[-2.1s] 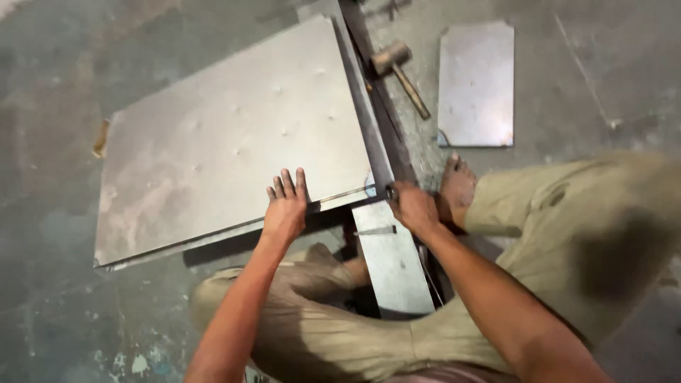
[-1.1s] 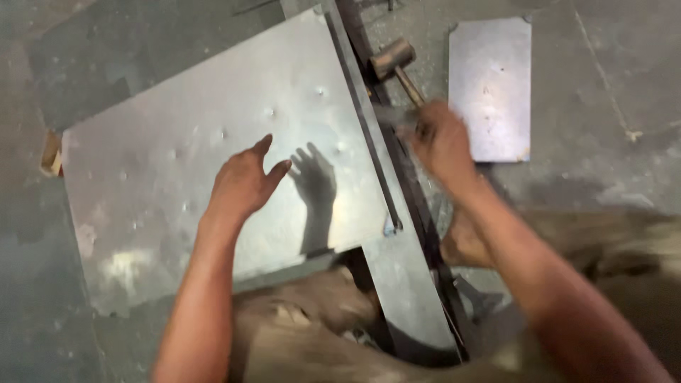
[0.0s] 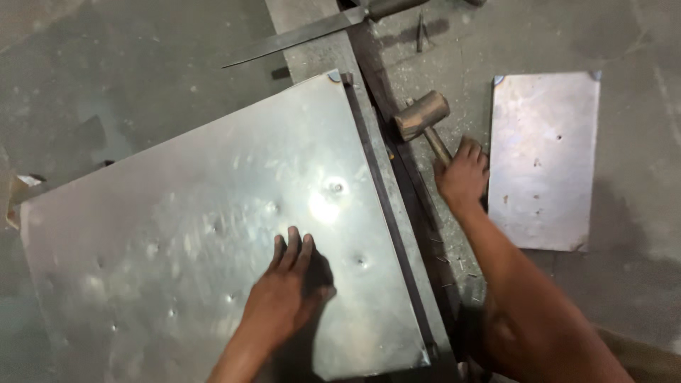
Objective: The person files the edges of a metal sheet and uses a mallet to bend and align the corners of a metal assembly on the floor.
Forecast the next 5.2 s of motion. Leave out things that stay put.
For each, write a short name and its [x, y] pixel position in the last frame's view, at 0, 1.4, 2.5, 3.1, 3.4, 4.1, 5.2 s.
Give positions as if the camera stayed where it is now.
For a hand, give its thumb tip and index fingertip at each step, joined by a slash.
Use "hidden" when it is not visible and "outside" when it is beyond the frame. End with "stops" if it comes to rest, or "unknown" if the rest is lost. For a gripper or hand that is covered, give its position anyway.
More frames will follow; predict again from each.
large dimpled metal panel: [218, 250] [196, 271] [189, 269] [198, 266] [176, 296] [210, 256] outside
wooden mallet: [427, 124] hidden [471, 255] [520, 208] [471, 210] hidden hidden
left hand: [323, 289]/[309, 236] [332, 176]/[311, 158] [334, 174]/[314, 157] [340, 170]/[322, 153] [190, 288]/[186, 271] [216, 367]/[244, 341] unknown
right hand: [436, 154]/[469, 128] outside [479, 331]/[492, 311] [524, 283]/[539, 278] [501, 258]/[508, 234] [193, 102]/[236, 84] [384, 308]/[354, 222]

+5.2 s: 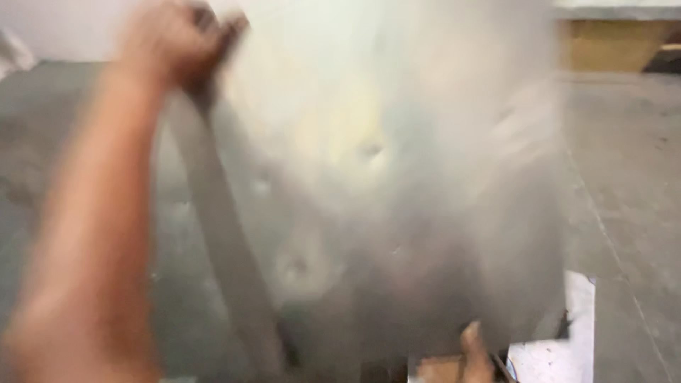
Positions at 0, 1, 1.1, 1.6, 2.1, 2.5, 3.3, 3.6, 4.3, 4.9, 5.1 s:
large dimpled metal panel: [362, 181] [281, 267] [275, 262] [281, 267] [309, 286] [313, 287] [322, 270] [320, 262] [309, 263] stops
wooden mallet: hidden [494, 357] [494, 357] [494, 357] [494, 357] [494, 357] [489, 340] [524, 356] [539, 313] [627, 284] [480, 309]
right hand: [477, 271]/[458, 251] [379, 350]/[380, 328] [388, 372]/[393, 339] outside outside outside outside outside outside [568, 358]/[563, 369] outside/[509, 377]

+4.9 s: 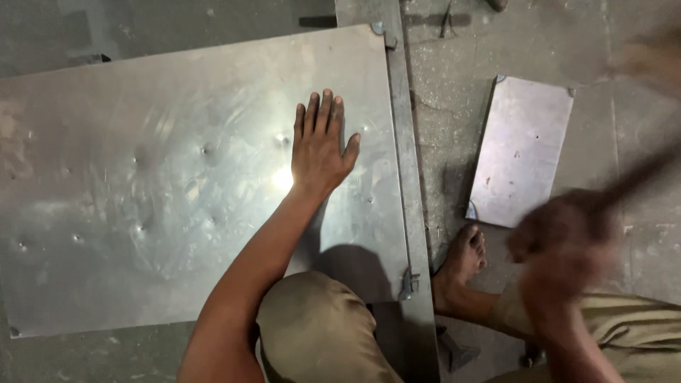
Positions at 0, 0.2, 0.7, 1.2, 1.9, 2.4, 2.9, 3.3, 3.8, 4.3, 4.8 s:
large dimpled metal panel: [197, 186] [196, 187] [198, 187] [205, 185] [206, 229] [192, 217] [176, 205] [184, 189] [196, 194] [205, 191] [262, 168]
wooden mallet: [654, 117] [442, 166] [490, 215] [487, 262] [466, 297] [430, 295] [471, 94] [383, 6] [447, 86] [447, 170] [447, 170]
left hand: [356, 135]/[337, 99] [355, 132]/[337, 97] [356, 133]/[337, 98] [354, 132]/[336, 99] [353, 154]/[336, 132] unknown
right hand: [542, 219]/[532, 225] [458, 244]/[470, 228] [465, 291]/[470, 301] [476, 329]/[491, 334] [461, 348]/[470, 343] [464, 356]/[471, 341] [473, 195]/[490, 181] [407, 83]/[424, 78] [453, 149]/[475, 146] [388, 171]/[418, 148] [440, 149]/[451, 146]

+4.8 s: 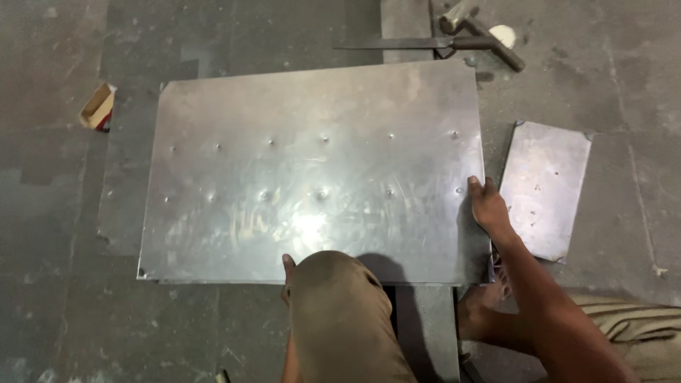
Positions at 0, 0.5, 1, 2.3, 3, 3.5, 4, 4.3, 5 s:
large dimpled metal panel: [314, 176] [308, 177] [315, 143] [321, 134] stops
long flat file with handle: [420, 44] [420, 44] [437, 54] [459, 82] [480, 122] [482, 119] [480, 117] [474, 118] [465, 100]
left hand: [284, 261]/[301, 271] [343, 175]/[325, 157] [427, 122]/[405, 99] [451, 51]/[428, 25] [482, 75]/[451, 51] [477, 82]/[450, 53] [476, 78]/[446, 56] [473, 77]/[443, 56] [466, 66]/[437, 41]
right hand: [468, 177]/[478, 179] [472, 76]/[482, 69] [469, 80]/[476, 73] [477, 147]/[481, 120] [494, 177]/[492, 144] [494, 170]/[495, 138] [495, 171]/[494, 140] [490, 179]/[492, 148] [485, 170]/[484, 137]

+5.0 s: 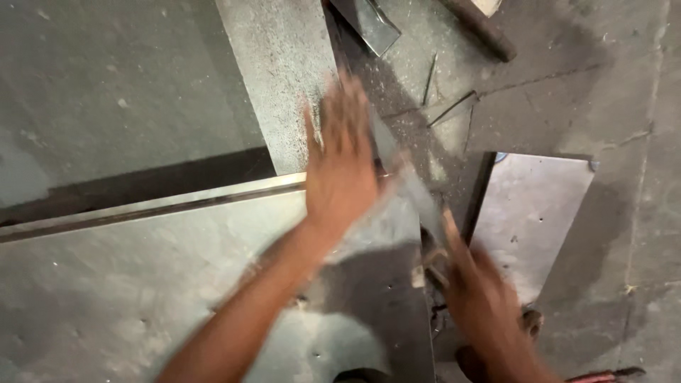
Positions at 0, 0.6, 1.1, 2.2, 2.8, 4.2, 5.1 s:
long flat file with handle: [417, 194] [394, 151] [387, 133] [438, 253] [410, 190] [470, 270] [435, 289]
left hand: [412, 150]/[358, 84] [386, 118]/[329, 54] [378, 95]/[326, 44] [436, 216]/[374, 143] [414, 154]/[353, 82] [303, 167]/[280, 167] [299, 165]/[283, 173]
right hand: [450, 269]/[448, 223] [426, 232]/[433, 194] [421, 220]/[422, 181] [462, 319]/[462, 247] [439, 255]/[439, 207] [473, 322]/[469, 260] [412, 335]/[437, 266]

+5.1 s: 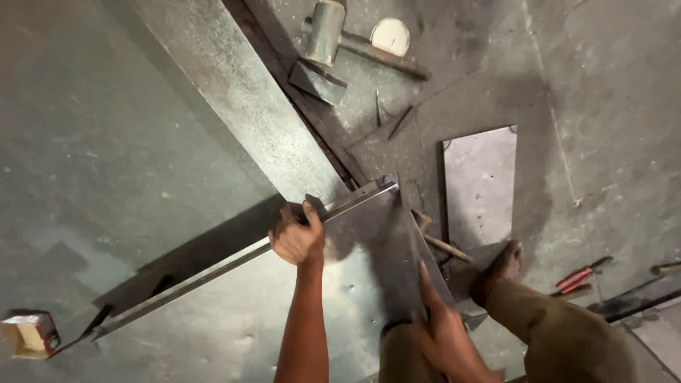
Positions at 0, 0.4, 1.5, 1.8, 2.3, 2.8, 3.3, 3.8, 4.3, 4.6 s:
large dimpled metal panel: [282, 314] [281, 308] [272, 329] [261, 342] [254, 339] [241, 343] [236, 345] [237, 347] [250, 332] [254, 327]
long flat file with handle: [421, 255] [432, 235] [395, 153] [493, 168] [475, 207] [451, 186] [417, 188] [424, 176] [408, 238] [406, 224]
left hand: [305, 200]/[295, 208] [304, 200]/[291, 205] [304, 193]/[289, 197] [295, 206]/[269, 200] [244, 239]/[231, 239] [246, 239]/[237, 237] [249, 237]/[238, 236] [246, 239]/[236, 238] [242, 243]/[235, 240] [240, 244]/[234, 242]
right hand: [416, 289]/[418, 240] [446, 272]/[432, 227] [398, 194]/[402, 150] [502, 197]/[464, 155] [483, 231]/[456, 192] [454, 206]/[430, 200] [437, 213]/[430, 202] [434, 220]/[434, 196] [424, 259]/[401, 207] [415, 244]/[394, 195]

